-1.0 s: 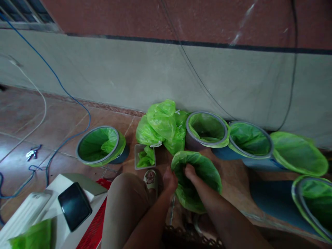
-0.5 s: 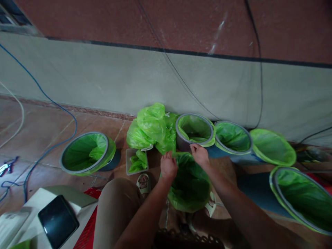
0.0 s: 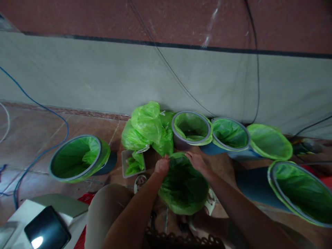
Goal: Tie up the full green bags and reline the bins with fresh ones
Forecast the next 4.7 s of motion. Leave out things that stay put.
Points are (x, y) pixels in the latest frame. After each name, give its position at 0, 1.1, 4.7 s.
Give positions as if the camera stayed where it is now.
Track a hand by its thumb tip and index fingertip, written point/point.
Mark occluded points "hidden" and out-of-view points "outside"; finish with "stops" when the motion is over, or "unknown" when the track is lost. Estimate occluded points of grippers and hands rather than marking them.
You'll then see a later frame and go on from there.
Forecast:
green bin liner bag: (184, 184) (179, 177) (177, 176)
left hand: (168, 160)/(168, 160) (168, 148)/(168, 148) (171, 151)/(168, 152)
right hand: (187, 156)/(185, 154) (201, 156)/(199, 157) (190, 148)/(188, 150)

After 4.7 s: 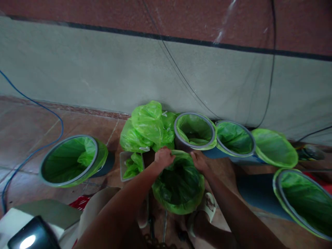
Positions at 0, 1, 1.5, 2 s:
left hand: (173, 156)/(170, 156) (170, 158)/(166, 147) (174, 152)/(173, 152) unknown
right hand: (193, 153)/(190, 154) (198, 164)/(198, 164) (199, 155)/(197, 157) (191, 161)/(191, 157)

